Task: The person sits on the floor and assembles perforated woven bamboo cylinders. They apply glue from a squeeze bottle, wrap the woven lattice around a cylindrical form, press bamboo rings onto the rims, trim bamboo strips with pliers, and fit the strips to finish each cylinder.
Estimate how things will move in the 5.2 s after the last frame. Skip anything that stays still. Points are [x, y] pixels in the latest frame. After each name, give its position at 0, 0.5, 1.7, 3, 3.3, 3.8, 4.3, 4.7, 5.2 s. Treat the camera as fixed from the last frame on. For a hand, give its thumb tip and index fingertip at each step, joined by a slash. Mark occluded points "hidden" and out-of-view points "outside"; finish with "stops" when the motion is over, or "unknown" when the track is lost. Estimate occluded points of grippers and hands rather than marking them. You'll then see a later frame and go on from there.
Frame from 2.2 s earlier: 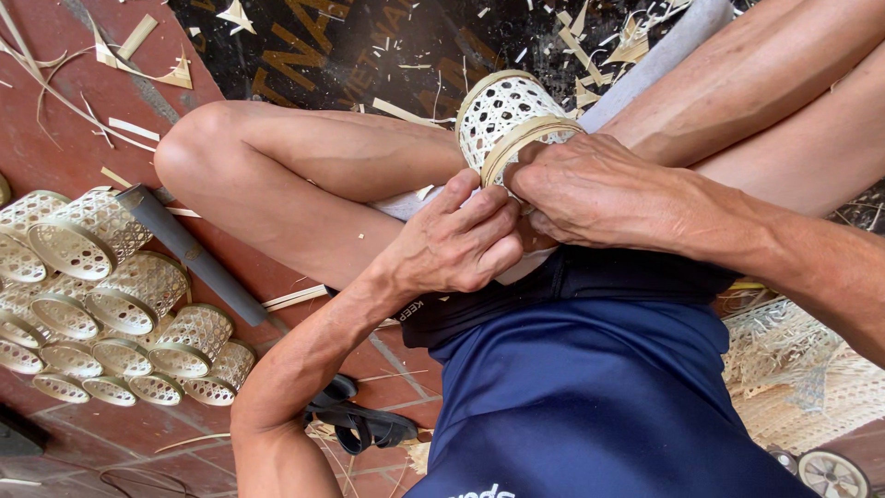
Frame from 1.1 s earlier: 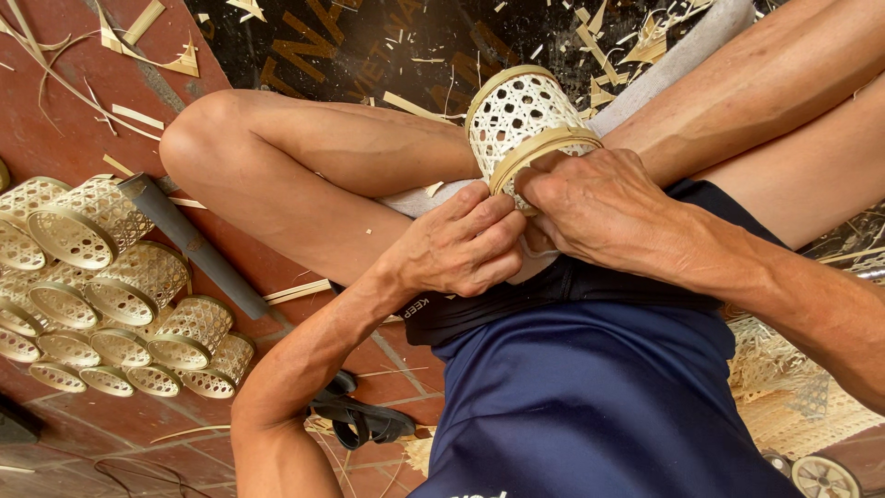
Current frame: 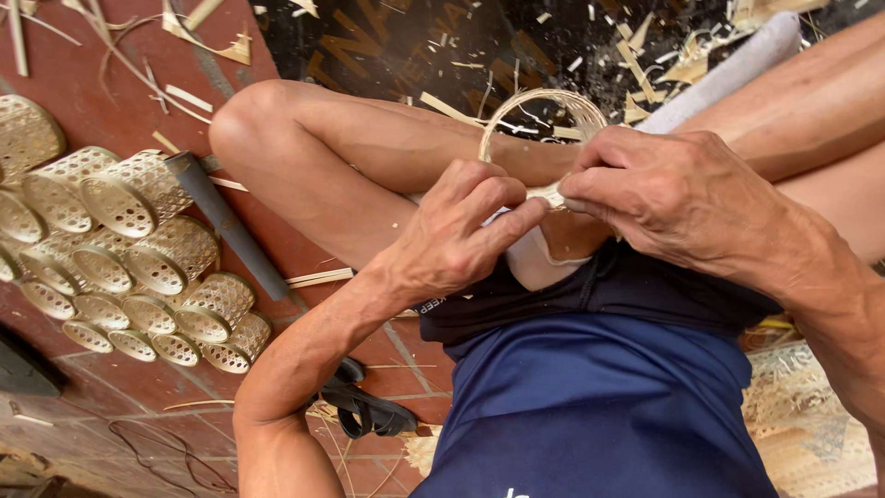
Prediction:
perforated woven bamboo cylinder: [543, 145] [525, 139] [511, 175] [510, 182] [507, 144] [514, 138] [537, 148] [529, 157] [515, 145]
left hand: [516, 233]/[542, 202] [498, 218]/[540, 186] [495, 253]/[508, 215] [508, 270]/[519, 224] [496, 224]/[508, 189] [485, 209]/[496, 178] [494, 236]/[482, 215] [510, 248]/[504, 229] [530, 182]/[495, 137]
right hand: [584, 205]/[572, 190] [569, 201]/[563, 185] [562, 226]/[553, 210] [562, 242]/[553, 221] [548, 199]/[539, 186] [528, 220]/[551, 201] [543, 249]/[568, 233] [558, 230]/[567, 218] [575, 108]/[603, 117]

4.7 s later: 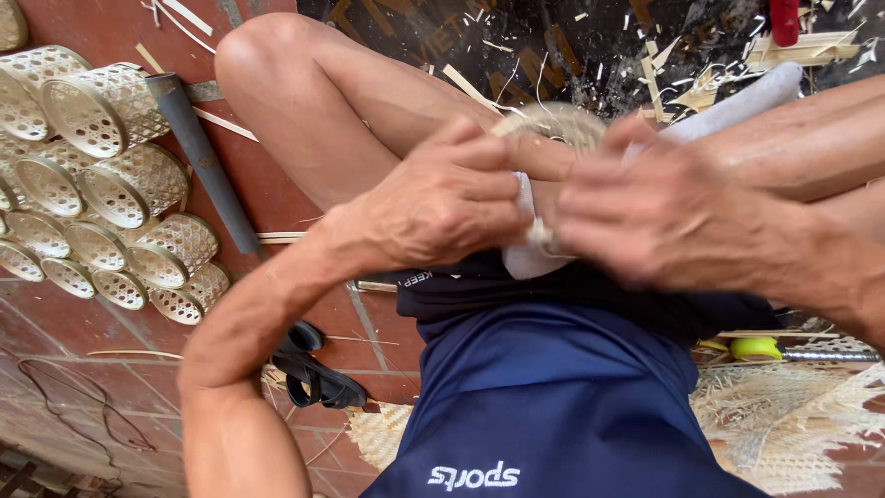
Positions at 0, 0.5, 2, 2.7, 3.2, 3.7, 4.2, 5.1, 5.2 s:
perforated woven bamboo cylinder: [550, 159] [537, 145] [512, 157] [521, 147] [517, 140] [534, 136] [524, 78] [555, 117] [549, 117]
left hand: [516, 242]/[515, 223] [550, 183]/[529, 133] [490, 193]/[475, 166] [482, 173]/[476, 127] [475, 162]/[469, 115] [492, 151]/[483, 107] [484, 29]/outside [521, 105]/[549, 67] [526, 113]/[553, 78]
right hand: [564, 233]/[575, 223] [594, 121]/[618, 135] [551, 188]/[573, 153] [555, 170]/[577, 131] [546, 174]/[565, 95] [564, 160]/[578, 94] [564, 26]/[592, 28] [522, 199]/[530, 169] [513, 207]/[519, 184]

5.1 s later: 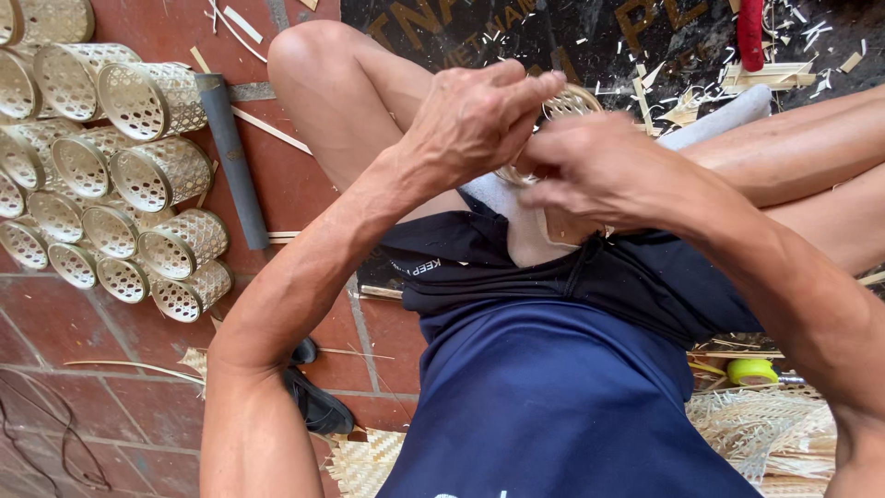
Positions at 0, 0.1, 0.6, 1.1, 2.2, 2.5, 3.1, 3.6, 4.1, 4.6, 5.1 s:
perforated woven bamboo cylinder: [557, 118] [552, 119] [571, 140] [568, 147] [544, 180] [547, 170] [522, 167] [610, 63] [589, 54] [584, 63] [588, 56]
left hand: [528, 110]/[552, 76] [531, 117]/[556, 84] [544, 137]/[571, 109] [546, 140]/[566, 113] [544, 170]/[560, 148] [537, 177]/[550, 156] [503, 193]/[511, 159] [518, 72]/[538, 53] [553, 56]/[548, 53] [549, 61]/[543, 57] [552, 83]/[547, 48]
right hand: [528, 187]/[535, 162] [518, 199]/[524, 181] [526, 215]/[536, 208] [523, 224]/[535, 210] [520, 216]/[518, 211] [521, 209]/[520, 188] [517, 227]/[513, 214] [661, 122]/[637, 75] [639, 50]/[642, 42] [624, 55]/[629, 51] [614, 79]/[619, 49]

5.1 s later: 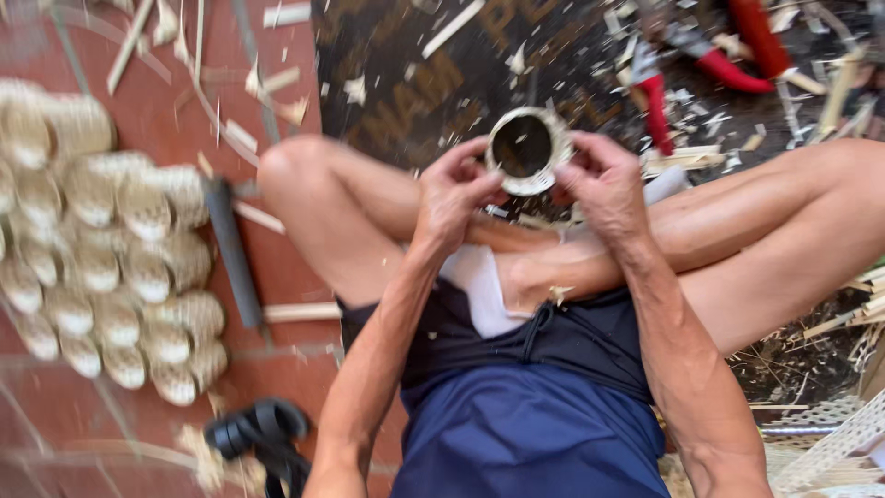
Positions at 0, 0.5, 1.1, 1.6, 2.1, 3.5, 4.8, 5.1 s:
perforated woven bamboo cylinder: [528, 149] [558, 97] stops
flat bamboo strip: hidden hidden outside outside outside [701, 212] [485, 224] [512, 216]
left hand: [498, 176]/[492, 144] [483, 158]/[482, 136] [449, 184]/[454, 165] [454, 186]/[458, 168] [529, 220]/[535, 202] [413, 149]/[426, 127] [551, 219]/[550, 187] [600, 230]/[606, 199]
right hand: [554, 169]/[556, 142] [673, 161]/[677, 145] outside outside outside [649, 245]/[639, 245] [629, 228]/[608, 224] [728, 88]/[744, 78]

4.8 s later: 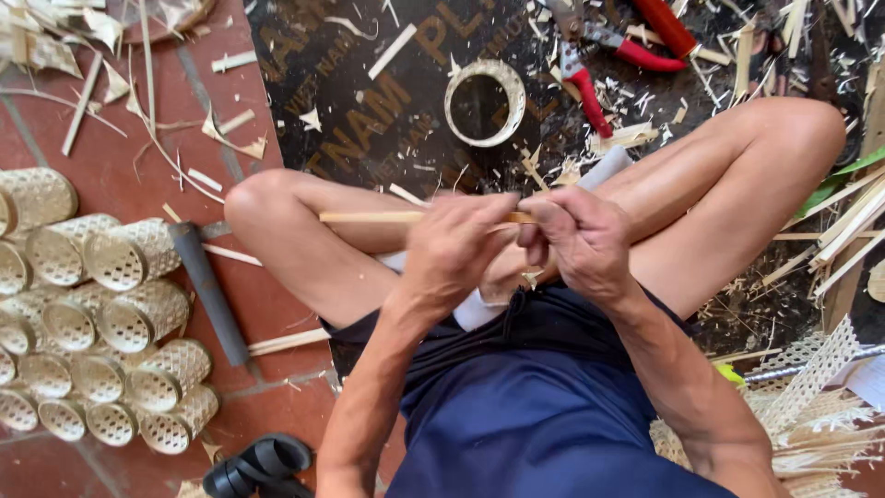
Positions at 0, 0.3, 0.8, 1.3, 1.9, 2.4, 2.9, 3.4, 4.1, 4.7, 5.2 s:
flat bamboo strip: [436, 217] [451, 204] [454, 206] [453, 222] [459, 236] [500, 201] [283, 131] [404, 202] [420, 207] [443, 220] [519, 137]
red-handled pruning shears: [600, 58] [600, 58] [606, 67] [613, 269] [592, 298] [702, 151] [569, 150] [576, 196] [577, 227] [582, 55] [593, 34]
gray plastic pipe: [210, 293] [210, 293] [210, 293] [210, 293] [210, 293] [210, 293] [210, 293] [210, 293] [210, 293] [210, 293] [200, 259]
left hand: [490, 204]/[484, 177] [525, 205]/[524, 178] [544, 184]/[541, 167] [566, 205]/[559, 187] [566, 228]/[564, 204] [460, 224]/[465, 202] [322, 148]/[324, 108] [480, 177]/[475, 154] [499, 191]/[493, 171] [447, 148]/[450, 122] [251, 237]/[205, 236]
right hand: [556, 201]/[541, 202] [621, 76]/[635, 65] [601, 84]/[605, 65] [577, 287]/[603, 219] [566, 292]/[587, 274] [619, 175]/[630, 154] [542, 172]/[547, 137] [587, 194]/[572, 128] [590, 217]/[584, 186] [563, 82]/[596, 16] [576, 69]/[561, 92]

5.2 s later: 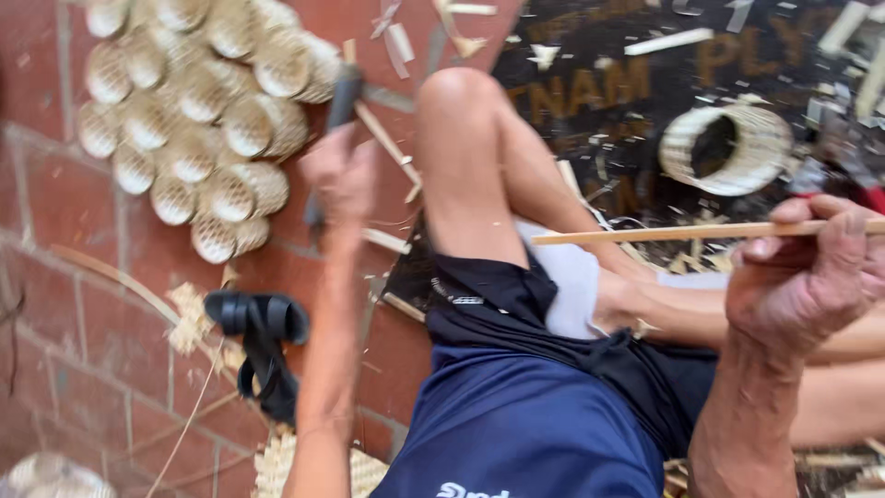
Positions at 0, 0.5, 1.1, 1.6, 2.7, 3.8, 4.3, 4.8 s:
flat bamboo strip: [712, 231] [745, 281] [730, 466] [717, 468] [611, 265] [647, 442] [628, 463] [670, 366]
gray plastic pipe: [335, 141] [552, 128] [691, 232] [709, 303] [730, 226] [732, 346] [758, 456] [799, 362]
left hand: [389, 150]/[352, 124] [507, 226]/[518, 211] [608, 289]/[649, 297] [595, 370]/[625, 387] [622, 285]/[628, 233] [594, 391]/[620, 380] [605, 439]/[643, 485] [644, 349]/[693, 303]
right hand: [828, 214]/[791, 222] outside/[854, 324] outside outside [743, 331]/[713, 316] outside [643, 367]/[623, 327] [667, 391]/[676, 385]

